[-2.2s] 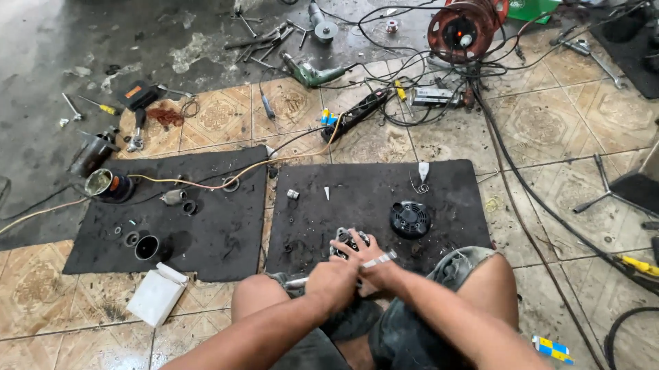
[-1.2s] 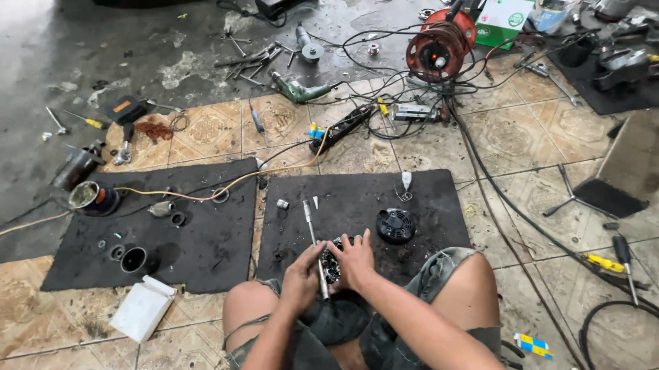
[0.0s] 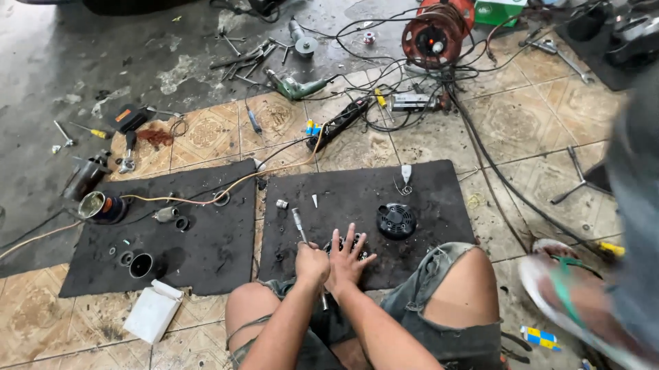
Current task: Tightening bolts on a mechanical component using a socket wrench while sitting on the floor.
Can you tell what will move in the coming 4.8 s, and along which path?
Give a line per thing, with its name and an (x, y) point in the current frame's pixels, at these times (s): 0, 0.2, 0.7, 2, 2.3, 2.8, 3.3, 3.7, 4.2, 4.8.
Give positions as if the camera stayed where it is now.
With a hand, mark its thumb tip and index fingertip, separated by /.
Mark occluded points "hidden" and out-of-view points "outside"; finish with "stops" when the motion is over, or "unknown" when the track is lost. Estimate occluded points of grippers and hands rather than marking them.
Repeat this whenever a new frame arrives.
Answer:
silver and black alternator: (346, 257) (346, 258) (348, 258) (338, 252) (339, 251) (339, 257) (341, 264) (334, 263) stops
metal T-handle socket wrench: (311, 257) (311, 261) (316, 260) (335, 272) (331, 278) (282, 333) (278, 358) (285, 278) (313, 231) (313, 233)
left hand: (316, 251)/(316, 249) (318, 252)/(315, 252) (326, 263)/(318, 249) (360, 246)/(338, 225) (362, 252)/(349, 236) (312, 287)/(309, 296) (297, 340)/(286, 317) (302, 279)/(293, 263) (315, 231)/(316, 222) (327, 238)/(316, 227)
right hand: (335, 265)/(337, 233) (320, 270)/(326, 246) (318, 276)/(320, 242) (334, 274)/(321, 259) (337, 273)/(321, 258) (322, 276)/(335, 244) (357, 287)/(361, 238) (327, 290)/(345, 238) (334, 283)/(338, 237) (335, 281)/(333, 237)

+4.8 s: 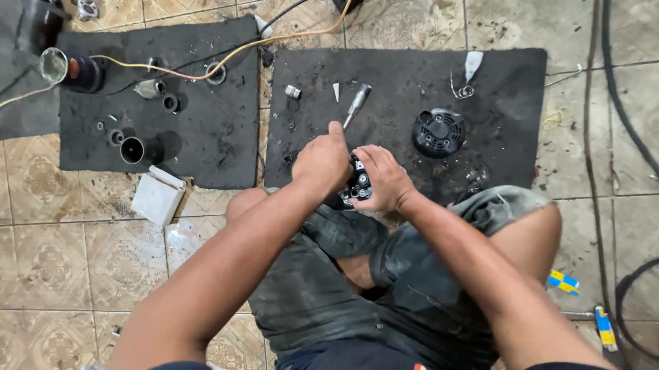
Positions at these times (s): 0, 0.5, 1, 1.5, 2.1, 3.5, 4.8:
metal T-handle socket wrench: (329, 149) (322, 179) (333, 159) (318, 142) (327, 140) (336, 127) (245, 252)
left hand: (346, 159)/(333, 140) (325, 174)/(337, 168) (343, 154)/(336, 160) (328, 148)/(323, 149) (337, 145)/(331, 150) (362, 81)/(349, 103) (274, 231)/(266, 211)
right hand: (351, 202)/(354, 150) (361, 203)/(347, 159) (351, 199)/(359, 150) (355, 201)/(358, 151) (351, 199)/(359, 150) (351, 191)/(359, 154) (340, 205)/(365, 159)

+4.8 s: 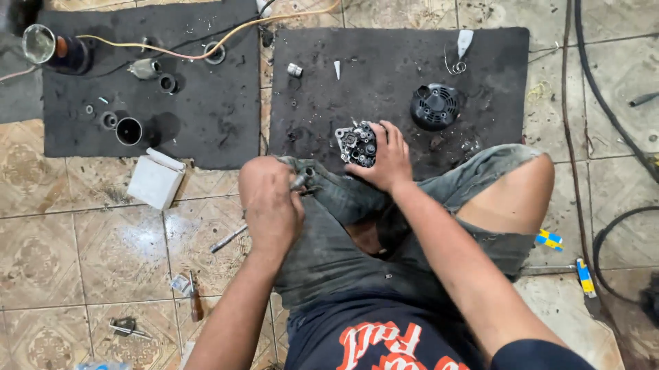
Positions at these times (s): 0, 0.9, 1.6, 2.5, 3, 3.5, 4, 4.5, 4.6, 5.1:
silver and black alternator: (360, 146) (364, 145) (372, 142) (369, 153) (362, 151) (364, 149) (378, 149) (371, 151) (365, 148) (362, 139)
metal T-handle socket wrench: (266, 213) (331, 146) (335, 137) (279, 188) (284, 220) (323, 173) (343, 165) (341, 164) (343, 165) (341, 148)
left hand: (293, 191)/(285, 172) (340, 146)/(331, 148) (367, 98)/(350, 107) (299, 139)/(294, 157) (308, 176)/(306, 193) (353, 130)/(344, 143) (368, 120)/(359, 134) (366, 121)/(355, 128) (370, 122)/(359, 130) (377, 114)/(364, 119)
right hand: (349, 170)/(371, 124) (354, 178)/(370, 125) (358, 170)/(363, 127) (399, 150)/(349, 135) (360, 184)/(375, 124) (356, 177)/(358, 128) (376, 169)/(382, 122) (360, 156)/(352, 136) (362, 151)/(356, 137) (360, 162)/(349, 143)

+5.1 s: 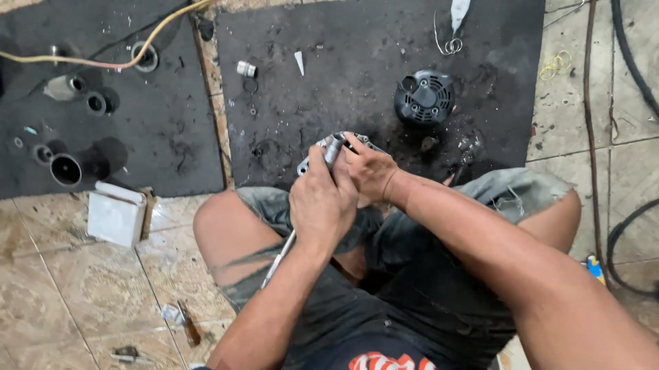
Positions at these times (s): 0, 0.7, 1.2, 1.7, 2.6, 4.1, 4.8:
silver and black alternator: (340, 164) (342, 177) (351, 171) (357, 171) (348, 161) (346, 168) (345, 181)
metal T-handle socket wrench: (307, 208) (260, 221) (280, 167) (298, 165) (287, 164) (314, 171) (301, 273)
left hand: (348, 162)/(334, 162) (282, 162)/(279, 169) (299, 107)/(299, 117) (328, 110)/(322, 120) (318, 105)/(308, 121) (371, 152)/(353, 144) (319, 224)/(317, 237)
right hand: (339, 193)/(325, 169) (337, 216)/(350, 144) (343, 186)/(374, 134) (355, 157)/(370, 141) (343, 163)/(329, 131) (339, 178)/(329, 155) (341, 176)/(368, 146)

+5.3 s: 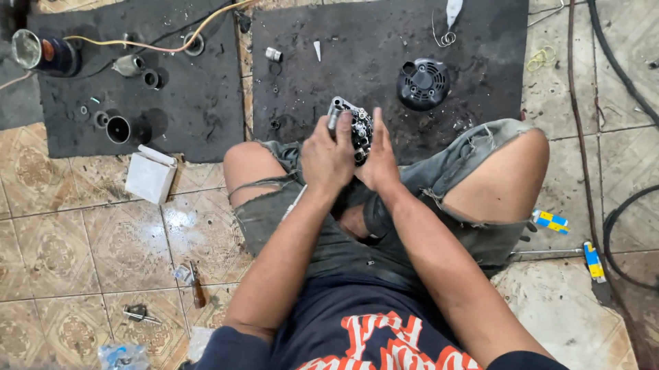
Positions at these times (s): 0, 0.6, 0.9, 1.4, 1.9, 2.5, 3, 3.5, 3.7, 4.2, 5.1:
silver and black alternator: (353, 131) (344, 125) (339, 127) (349, 132) (348, 137) (345, 130) (341, 126) (342, 124) (341, 122) (340, 124) (346, 146)
metal T-handle socket wrench: (317, 170) (319, 167) (331, 163) (324, 167) (322, 153) (311, 149) (315, 165) (317, 152) (313, 149) (315, 172) (218, 296)
left hand: (343, 109)/(340, 136) (370, 125)/(357, 128) (379, 128)/(364, 137) (375, 145)/(354, 150) (366, 142)/(348, 158) (374, 144)/(345, 150) (376, 157)/(354, 152) (373, 143)/(354, 153) (369, 141)/(348, 152) (359, 177)/(353, 176) (217, 267)/(216, 280)
right hand: (352, 168)/(375, 108) (352, 130)/(351, 103) (319, 125)/(339, 100) (321, 119)/(336, 95) (325, 113)/(342, 91) (331, 108)/(336, 88) (327, 105)/(334, 88) (331, 100)/(338, 83) (332, 99)/(340, 81) (332, 104)/(339, 83) (432, 140)/(437, 120)

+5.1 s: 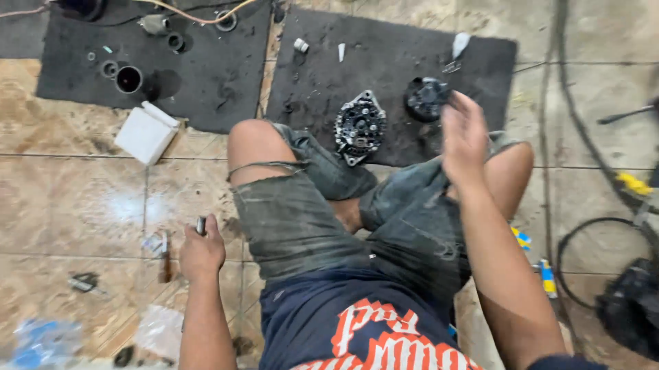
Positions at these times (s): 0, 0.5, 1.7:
metal T-handle socket wrench: (203, 250) (231, 251) hidden
left hand: (211, 218)/(203, 235) (234, 231)/(229, 232) (251, 61)/(249, 69)
right hand: (451, 115)/(456, 100) (531, 304)/(527, 299) (462, 273)/(461, 269)

